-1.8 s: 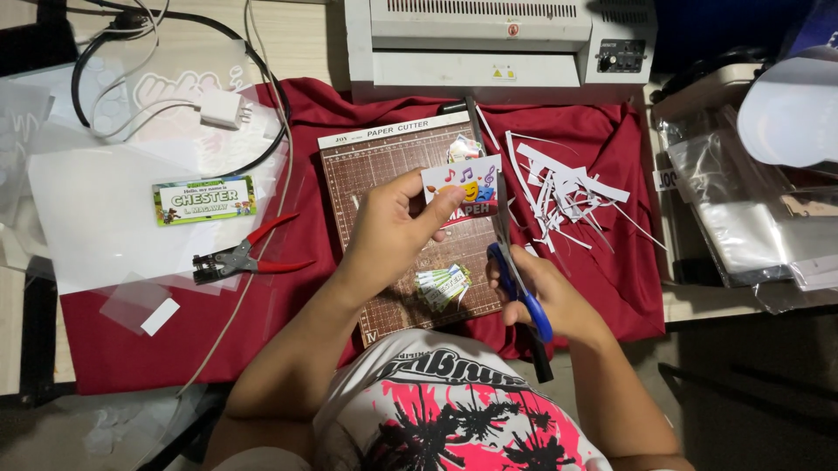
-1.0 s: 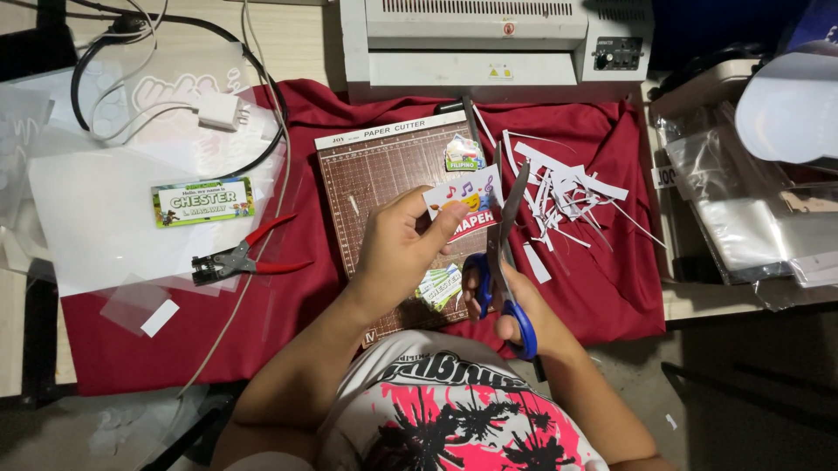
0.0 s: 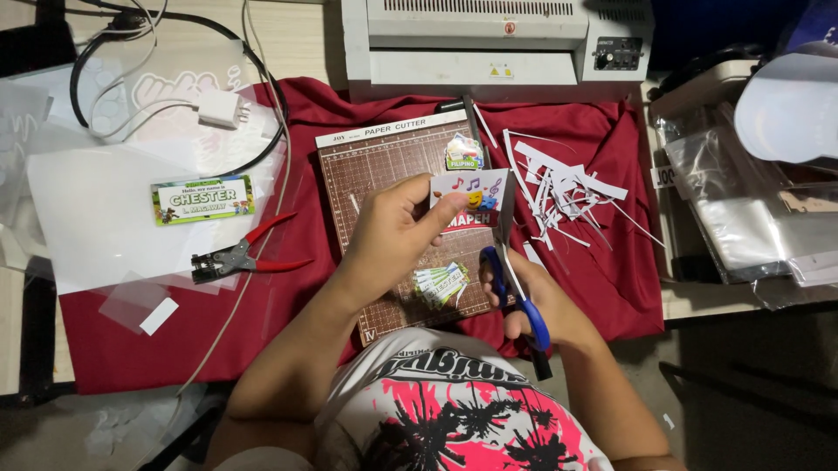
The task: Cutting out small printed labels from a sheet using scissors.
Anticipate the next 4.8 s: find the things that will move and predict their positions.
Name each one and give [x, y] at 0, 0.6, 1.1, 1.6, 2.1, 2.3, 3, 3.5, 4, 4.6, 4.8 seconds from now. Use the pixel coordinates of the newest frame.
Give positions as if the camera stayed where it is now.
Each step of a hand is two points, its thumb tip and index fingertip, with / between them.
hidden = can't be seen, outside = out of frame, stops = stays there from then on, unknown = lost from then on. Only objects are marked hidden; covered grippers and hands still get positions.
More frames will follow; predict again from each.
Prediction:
MAPEH printed label: [469, 200] [474, 193] [477, 193] [483, 201] [485, 204] [487, 208] [485, 211] [479, 210] [475, 207] [481, 211] [481, 212]
left hand: [461, 201]/[459, 209] [456, 184]/[456, 181] [457, 188]/[456, 188] [459, 199]/[454, 203] [461, 208]/[454, 214] [465, 212]/[458, 218] [458, 214]/[453, 217] [452, 204]/[456, 199] [455, 194]/[458, 191] [458, 203]/[458, 202] [459, 204]/[459, 205]
right hand: [517, 335]/[479, 270] [513, 337]/[488, 276] [516, 338]/[484, 278] [517, 335]/[471, 282] [507, 284]/[470, 280] [515, 330]/[464, 272] [499, 332]/[467, 279] [501, 336]/[478, 285] [495, 338]/[481, 281] [506, 339]/[471, 282] [515, 341]/[476, 284]

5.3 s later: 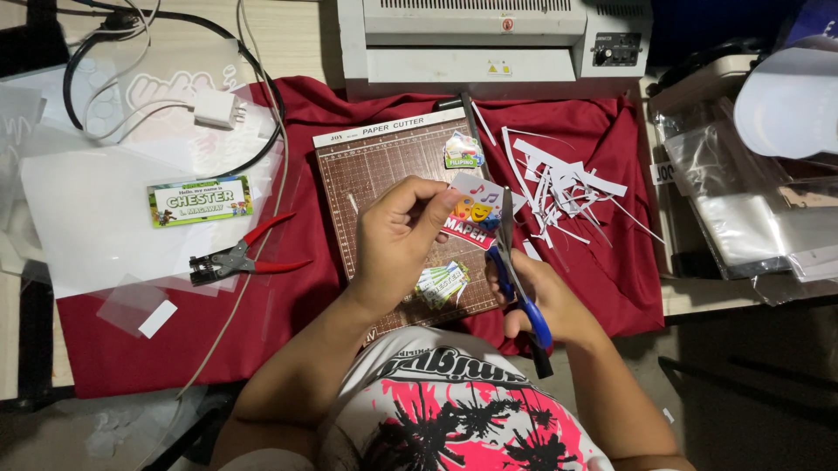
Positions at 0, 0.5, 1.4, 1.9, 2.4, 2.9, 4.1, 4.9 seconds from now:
MAPEH printed label: [478, 212] [493, 222] [502, 231] [493, 229] [496, 228] [505, 230] [497, 231] [487, 209]
left hand: [456, 201]/[458, 198] [468, 223]/[465, 223] [474, 236]/[470, 244] [466, 227]/[464, 229] [469, 226]/[466, 230] [480, 232]/[471, 242] [473, 220]/[473, 222] [490, 242]/[489, 218]
right hand: [516, 336]/[488, 274] [518, 337]/[468, 268] [510, 340]/[467, 272] [505, 330]/[481, 265] [510, 333]/[480, 264] [519, 336]/[469, 278] [528, 339]/[488, 269] [520, 327]/[492, 273]

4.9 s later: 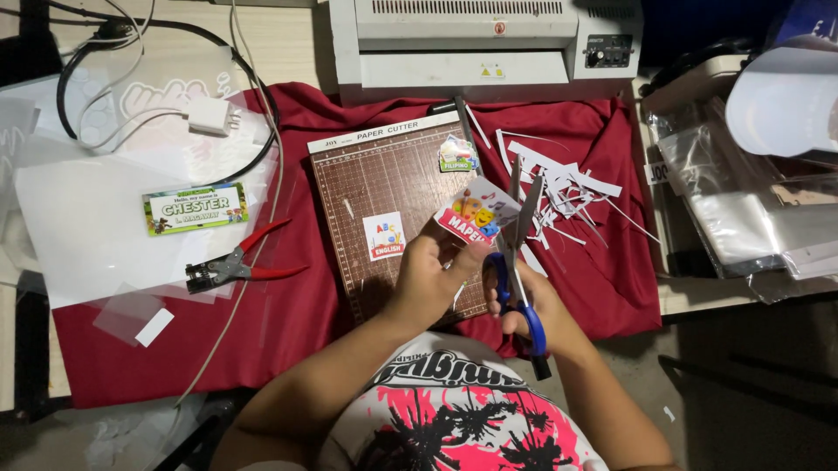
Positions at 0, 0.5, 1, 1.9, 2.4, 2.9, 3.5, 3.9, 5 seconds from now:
blue-handled scissors: [512, 267] [517, 269] [524, 271] [522, 268] [515, 268] [505, 271] [499, 278] [506, 271] [511, 271]
left hand: [482, 247]/[481, 223] [472, 226]/[465, 239] [471, 221]/[466, 237] [472, 217]/[459, 231] [473, 223]/[462, 238] [476, 228]/[466, 244] [480, 234]/[471, 263] [474, 230]/[462, 250] [480, 227]/[465, 247]
right hand: [514, 331]/[487, 276] [519, 345]/[487, 283] [527, 342]/[506, 273] [533, 342]/[504, 275] [527, 344]/[484, 280] [521, 344]/[473, 286] [510, 337]/[467, 288] [513, 338]/[478, 279] [517, 337]/[483, 282]

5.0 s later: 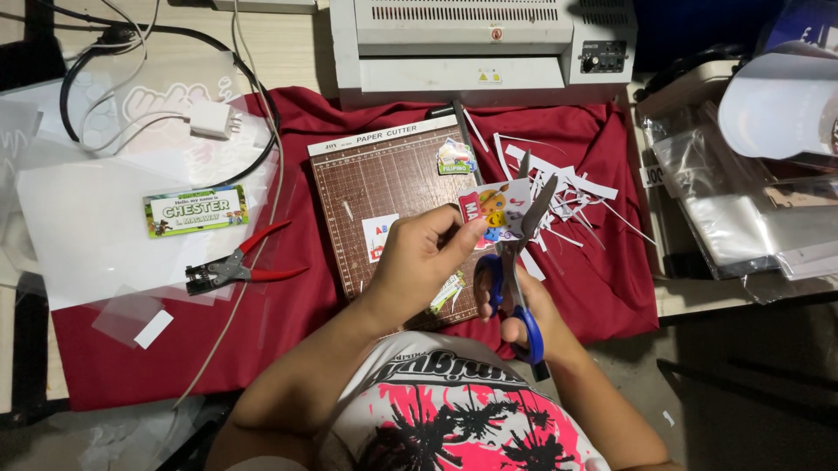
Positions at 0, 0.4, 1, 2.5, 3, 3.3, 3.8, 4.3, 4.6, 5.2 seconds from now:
MAPEH printed label: [494, 216] [492, 214] [492, 220] [501, 235] [495, 234] [491, 236] [479, 239] [477, 241] [476, 243] [484, 250]
left hand: [480, 228]/[466, 249] [475, 224]/[460, 245] [476, 230]/[462, 251] [486, 248]/[475, 275] [477, 245]/[466, 263] [474, 244]/[463, 257] [463, 244]/[441, 260] [466, 236]/[436, 250] [467, 237]/[437, 253] [473, 246]/[446, 261]
right hand: [517, 337]/[482, 284] [520, 336]/[493, 281] [517, 338]/[492, 280] [494, 324]/[476, 291] [495, 323]/[481, 285] [514, 338]/[485, 269] [518, 331]/[507, 277] [523, 345]/[495, 279] [513, 339]/[499, 289] [516, 346]/[475, 302]

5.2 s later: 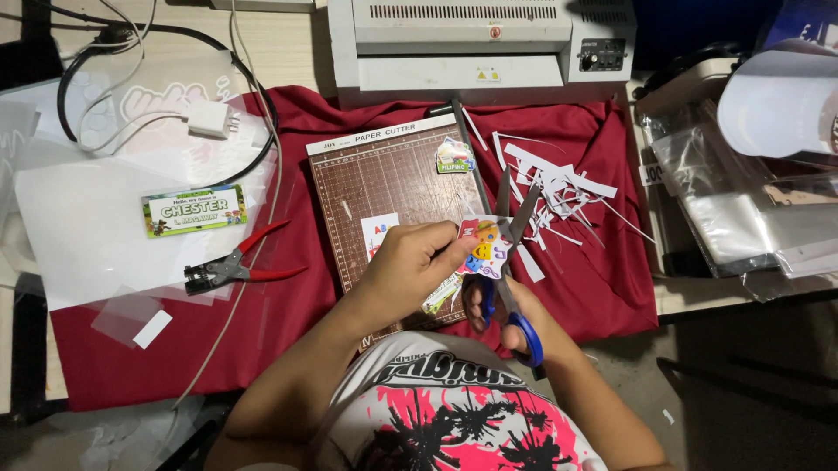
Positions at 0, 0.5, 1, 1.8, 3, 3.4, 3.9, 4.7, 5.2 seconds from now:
blue-handled scissors: [504, 281] [513, 279] [519, 276] [515, 269] [500, 270] [501, 270] [502, 271] [508, 271] [509, 269]
MAPEH printed label: [483, 247] [481, 251] [480, 251] [462, 241] [448, 220] [452, 220] [458, 222] stops
left hand: [473, 243]/[445, 258] [471, 245]/[442, 258] [471, 247]/[448, 259] [458, 230]/[454, 235] [458, 219]/[465, 215] [462, 220]/[468, 214] [468, 223]/[469, 221] [464, 224]/[472, 218] [464, 227]/[471, 228]
right hand: [516, 343]/[475, 300] [513, 341]/[482, 284] [523, 341]/[497, 290] [526, 340]/[509, 293] [511, 343]/[478, 289] [511, 347]/[477, 289] [510, 345]/[478, 289] [511, 334]/[495, 288] [504, 332]/[496, 284]

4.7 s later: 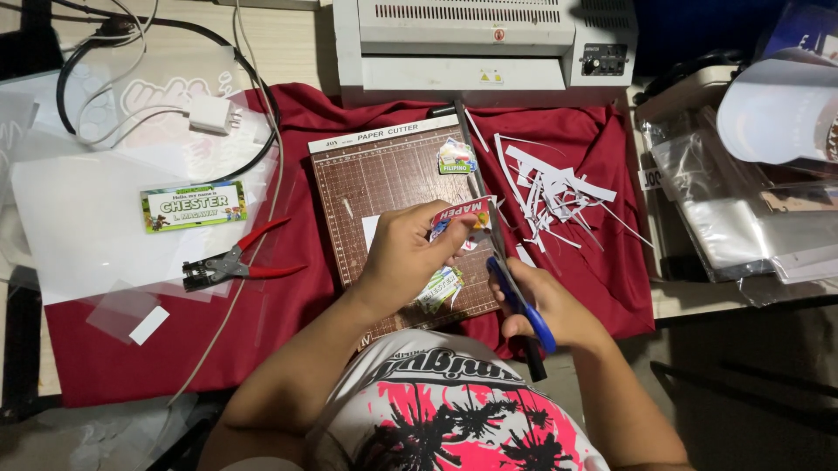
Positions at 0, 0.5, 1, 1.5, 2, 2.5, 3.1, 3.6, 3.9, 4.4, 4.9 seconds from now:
blue-handled scissors: [508, 272] [508, 271] [497, 277] [490, 278] [498, 278] [492, 281] [500, 280] stops
MAPEH printed label: [461, 224] [461, 226] [465, 229] [467, 233] [469, 236] [474, 239] [475, 242] [474, 244] stops
left hand: [466, 224]/[474, 219] [466, 227]/[473, 228] [476, 227]/[476, 232] [474, 231]/[475, 241] [474, 236]/[486, 235] [481, 236]/[478, 254] [481, 240]/[482, 257] [480, 241]/[480, 256] [481, 242]/[482, 255] [486, 246]/[490, 260] [485, 246]/[489, 257]
right hand: [511, 334]/[494, 289] [503, 332]/[495, 285] [508, 339]/[464, 279] [502, 339]/[461, 280] [494, 336]/[470, 276] [501, 338]/[461, 282] [501, 338]/[467, 276] [499, 335]/[480, 283] [498, 335]/[476, 282] [507, 342]/[469, 284] [509, 339]/[473, 278]

